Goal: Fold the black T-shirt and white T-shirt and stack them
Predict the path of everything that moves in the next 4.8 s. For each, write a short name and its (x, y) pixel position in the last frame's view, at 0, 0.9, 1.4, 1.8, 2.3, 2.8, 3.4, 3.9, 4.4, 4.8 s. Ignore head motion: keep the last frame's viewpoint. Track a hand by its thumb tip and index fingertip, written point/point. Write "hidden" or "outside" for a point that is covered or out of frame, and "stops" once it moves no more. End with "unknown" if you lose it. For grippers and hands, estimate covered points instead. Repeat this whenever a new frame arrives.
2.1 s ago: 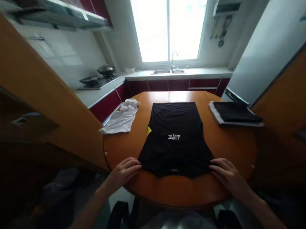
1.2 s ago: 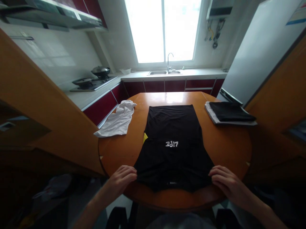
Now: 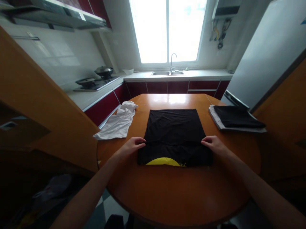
black printed T-shirt: (174, 137) (173, 132) (174, 132) (173, 133) (169, 142) stops
left hand: (147, 144)/(147, 142) (149, 128)/(148, 126) (144, 151)/(142, 152) (142, 154)/(142, 155) (128, 152)/(128, 151) (151, 134)/(150, 135) (140, 134)/(138, 137) (143, 137)/(142, 138) (143, 135)/(142, 136) (157, 143)/(160, 139)
right hand: (200, 142)/(201, 144) (197, 126)/(198, 128) (205, 149)/(208, 154) (207, 148)/(208, 153) (204, 152)/(205, 157) (192, 137)/(194, 140) (196, 138)/(200, 143) (195, 140)/(196, 141) (198, 136)/(198, 137) (183, 143)/(179, 139)

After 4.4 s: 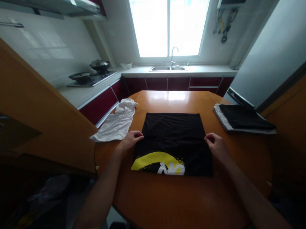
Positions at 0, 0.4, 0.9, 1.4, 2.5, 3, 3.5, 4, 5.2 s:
black printed T-shirt: (173, 144) (173, 143) (173, 143) (174, 143) (174, 142) (174, 144) (174, 144) (173, 144) (171, 153)
left hand: (145, 137)/(143, 138) (160, 145)/(164, 141) (165, 152)/(168, 140) (161, 144)/(164, 135) (170, 168)/(174, 153) (148, 170)/(153, 159) (132, 171)/(136, 167) (132, 169)/(136, 167) (135, 138)/(136, 137)
right hand: (205, 138)/(205, 139) (189, 146)/(184, 142) (182, 150)/(182, 138) (193, 143)/(196, 133) (180, 172)/(174, 155) (197, 173)/(190, 159) (210, 176)/(207, 170) (214, 175)/(210, 174) (195, 129)/(194, 131)

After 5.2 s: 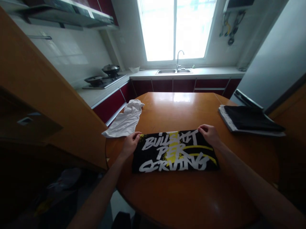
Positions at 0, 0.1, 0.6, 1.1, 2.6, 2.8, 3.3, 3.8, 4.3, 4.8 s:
black printed T-shirt: (174, 151) (174, 150) (175, 150) (174, 150) (176, 137) stops
left hand: (141, 134)/(142, 134) (142, 133)/(144, 134) (144, 132)/(146, 133) (167, 151)/(167, 141) (168, 129)/(167, 124) (162, 128)/(160, 121) (167, 130)/(165, 123) (167, 131)/(165, 125) (167, 131)/(165, 125) (170, 131)/(168, 125)
right hand: (198, 128)/(197, 130) (197, 128)/(197, 130) (197, 130)/(197, 132) (179, 148)/(179, 138) (185, 132)/(187, 124) (188, 130)/(191, 123) (191, 128)/(194, 121) (188, 130)/(192, 123) (191, 128)/(193, 122) (206, 130)/(208, 132)

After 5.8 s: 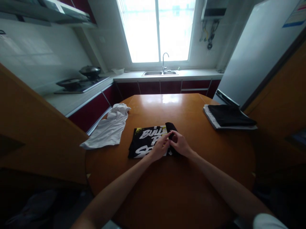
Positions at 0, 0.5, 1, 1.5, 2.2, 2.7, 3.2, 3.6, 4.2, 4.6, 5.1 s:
left hand: (170, 140)/(173, 132) (169, 137)/(166, 130) (139, 138)/(139, 132) (140, 139)/(140, 132) (147, 137)/(147, 130) (147, 139)/(146, 131) (142, 132)/(143, 127) (144, 132)/(144, 126) (149, 137)/(151, 129) (136, 131)/(134, 130) (139, 132)/(136, 131)
right hand: (169, 141)/(168, 132) (179, 132)/(175, 131) (161, 156)/(155, 145) (161, 156)/(154, 151) (167, 135)/(161, 128) (153, 132)/(157, 125) (151, 142)/(154, 133) unknown

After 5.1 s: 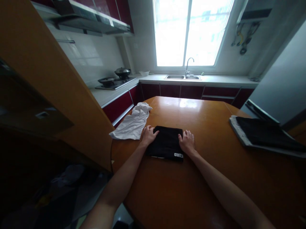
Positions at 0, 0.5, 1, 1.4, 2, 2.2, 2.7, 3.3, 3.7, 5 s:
black printed T-shirt: (166, 144) (166, 143) (169, 140) (212, 131) (304, 123) (282, 124) (260, 130) (267, 128) (272, 133) (272, 133)
left hand: (158, 131)/(155, 129) (158, 131)/(157, 125) (161, 126)/(155, 114) (193, 117)/(186, 98) (273, 111)/(265, 96) (257, 110)/(247, 102) unknown
right hand: (180, 135)/(184, 132) (179, 135)/(181, 133) (183, 133)/(183, 127) (228, 126)/(224, 123) outside (292, 107)/(294, 108) (270, 118)/(273, 115) (268, 117)/(271, 113) (257, 121)/(255, 115) (188, 139)/(190, 133)

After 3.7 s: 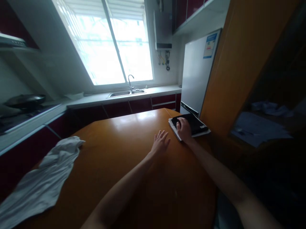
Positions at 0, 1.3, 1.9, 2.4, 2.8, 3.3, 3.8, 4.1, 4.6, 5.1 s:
white T-shirt: (43, 179) (43, 179) (65, 179) (137, 178) (141, 187) (144, 182) (146, 182) (148, 183) (145, 185) (142, 191)
left hand: (170, 139)/(169, 133) (125, 167)/(127, 161) (103, 174)/(102, 171) (105, 167)/(104, 161) (122, 173)/(128, 163) (116, 164)/(114, 165) (110, 163)/(112, 163) (115, 173)/(120, 162) (114, 173)/(117, 169) (96, 207)/(93, 213)
right hand: (179, 122)/(177, 118) (137, 163)/(140, 153) (137, 162)/(140, 154) (139, 156)/(139, 151) (131, 159)/(137, 161) (148, 145)/(149, 145) (155, 146)/(156, 143) (155, 148)/(151, 144) (155, 150)/(154, 152) (157, 172)/(153, 167)

